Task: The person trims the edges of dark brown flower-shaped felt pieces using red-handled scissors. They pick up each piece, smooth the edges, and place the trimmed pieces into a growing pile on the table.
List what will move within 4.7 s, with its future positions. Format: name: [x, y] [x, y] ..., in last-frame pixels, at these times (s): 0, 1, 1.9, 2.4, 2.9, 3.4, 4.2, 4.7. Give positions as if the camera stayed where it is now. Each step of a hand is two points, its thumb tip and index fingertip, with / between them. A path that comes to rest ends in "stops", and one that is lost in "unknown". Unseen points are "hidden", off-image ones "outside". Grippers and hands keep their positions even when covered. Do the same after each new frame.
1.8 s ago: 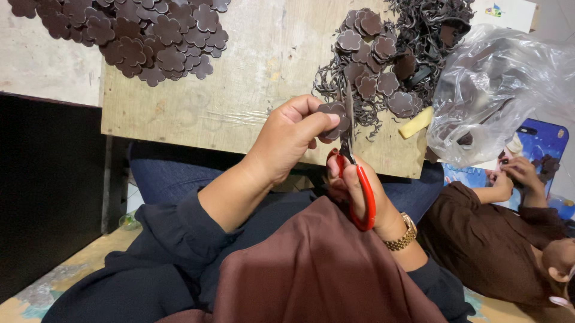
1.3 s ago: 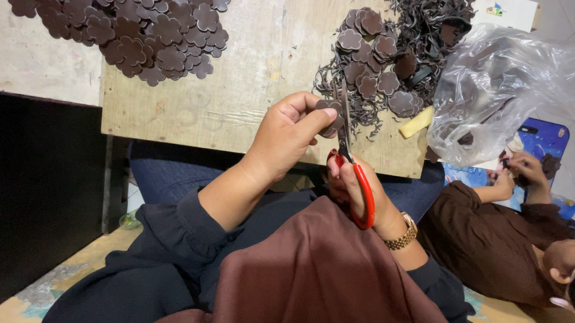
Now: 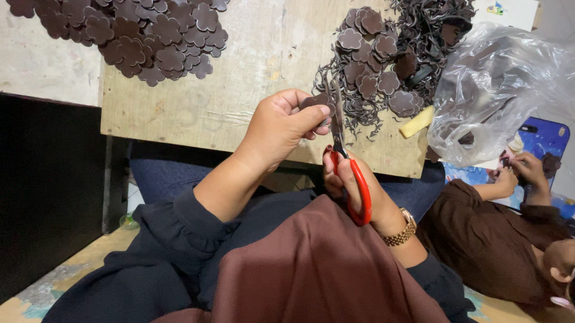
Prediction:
left hand: [323, 109]/[319, 111] [327, 113]/[325, 117] [323, 114]/[322, 110] [328, 117]/[322, 116] [325, 115]/[320, 110] [321, 112]/[318, 100] [326, 114]/[314, 94] [326, 112]/[314, 92]
right hand: [342, 159]/[329, 173] [347, 161]/[330, 172] [343, 167]/[329, 176] [343, 168]/[324, 174] [342, 169]/[328, 178] [341, 170]/[328, 178] [342, 173]/[321, 173] [346, 165]/[327, 176]

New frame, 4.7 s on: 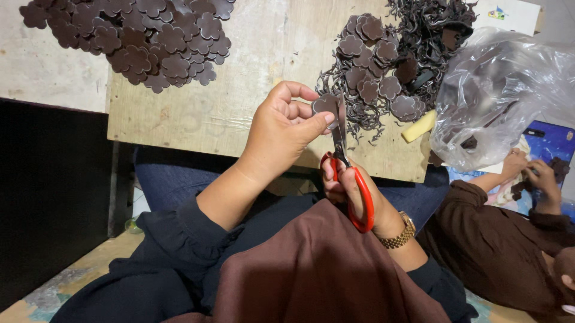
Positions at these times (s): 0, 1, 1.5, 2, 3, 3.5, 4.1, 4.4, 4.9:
dark brown felt flower: [326, 110] [329, 117] [332, 121] [333, 123] [335, 125] [332, 126] [328, 125] [325, 123] [317, 118]
left hand: [327, 117]/[315, 97] [331, 124]/[324, 106] [334, 124]/[328, 118] [334, 125]/[330, 124] [337, 125]/[335, 124] [331, 123]/[333, 121] [328, 122]/[332, 119] [325, 118]/[329, 119] [324, 114]/[326, 114]
right hand: [347, 169]/[329, 181] [346, 180]/[322, 176] [350, 182]/[318, 173] [348, 174]/[320, 170] [346, 162]/[329, 173] [345, 164]/[329, 174] [345, 169]/[330, 178] [346, 170]/[329, 178] [341, 170]/[328, 181]

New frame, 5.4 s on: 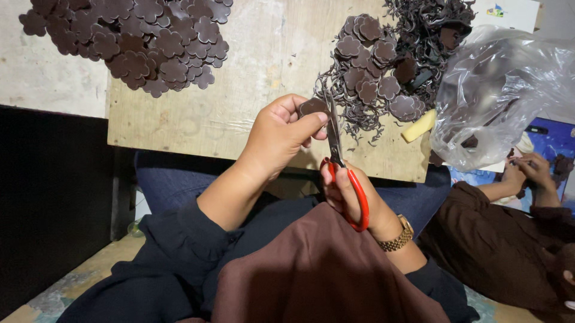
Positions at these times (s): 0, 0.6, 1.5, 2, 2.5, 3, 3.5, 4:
right hand: [340, 166]/[327, 182] [343, 167]/[329, 181] [345, 180]/[322, 178] [343, 177]/[320, 178] [346, 184]/[318, 178] [342, 174]/[321, 179] [342, 175]/[327, 183] [346, 183]/[324, 181]

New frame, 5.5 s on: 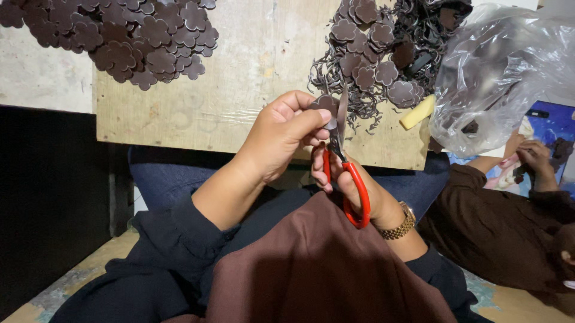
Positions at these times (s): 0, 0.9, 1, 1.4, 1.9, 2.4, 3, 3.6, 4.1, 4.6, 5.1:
dark brown felt flower: [325, 109] [330, 118] [329, 118] [335, 117] [328, 114] [315, 113] [317, 110] [318, 109] [313, 114] [312, 111] [314, 110]
left hand: [323, 115]/[321, 113] [331, 124]/[328, 123] [330, 121]/[328, 121] [335, 121]/[329, 124] [327, 116]/[324, 114] [318, 111]/[317, 116] [318, 110]/[315, 118] [323, 116]/[329, 113] [320, 123]/[322, 126] [319, 119]/[317, 126] [318, 119]/[310, 129]
right hand: [345, 178]/[313, 168] [356, 173]/[315, 168] [356, 174]/[317, 172] [349, 161]/[326, 166] [347, 156]/[331, 169] [341, 170]/[315, 166] [339, 164]/[320, 170] [344, 161]/[327, 172] [344, 171]/[325, 176] [344, 171]/[327, 177] [344, 175]/[324, 177]

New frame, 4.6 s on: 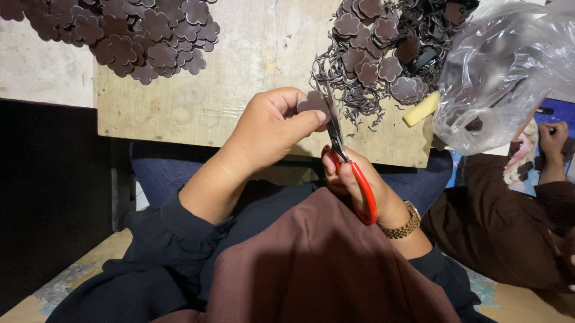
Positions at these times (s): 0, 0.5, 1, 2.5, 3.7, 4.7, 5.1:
dark brown felt flower: [314, 107] [315, 106] [315, 106] [328, 111] [324, 113] [311, 105] [310, 108]
left hand: [321, 116]/[318, 122] [319, 115]/[311, 125] [319, 112]/[314, 123] [329, 111]/[327, 107] [323, 118]/[320, 114] [314, 104]/[311, 99] [320, 111]/[314, 101]

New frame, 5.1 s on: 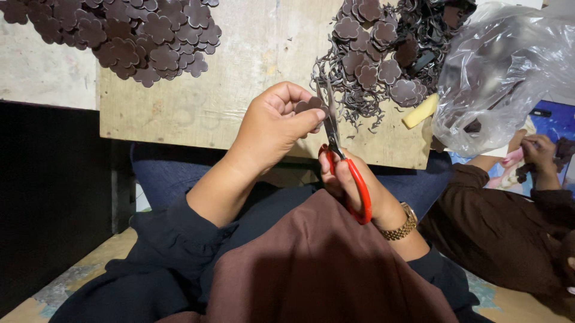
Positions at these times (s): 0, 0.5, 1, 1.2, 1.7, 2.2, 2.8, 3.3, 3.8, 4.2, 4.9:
red-handled scissors: [335, 149] [336, 148] [334, 150] [334, 150] [334, 150] [336, 152] [340, 149] [340, 145] [335, 144] [372, 121] [375, 103]
dark brown felt flower: [311, 110] [311, 103] [310, 106] [309, 105] [311, 104] [321, 113] [329, 118] [329, 115] [309, 109] [207, 67] hidden
left hand: [320, 113]/[314, 103] [316, 110]/[313, 98] [318, 115]/[307, 91] [317, 115]/[303, 92] [311, 108]/[300, 91] [322, 115]/[315, 107] [328, 116]/[327, 115] [330, 115]/[327, 112] [309, 109]/[311, 105] [205, 72]/[195, 62] [253, 95]/[196, 50]
right hand: [342, 163]/[324, 172] [340, 162]/[327, 173] [340, 170]/[323, 173] [340, 164]/[324, 173] [339, 164]/[325, 174] [346, 175]/[316, 175] [346, 164]/[315, 165] [343, 152]/[325, 166] [337, 155]/[326, 170] [358, 133]/[356, 142] [360, 112]/[379, 108]

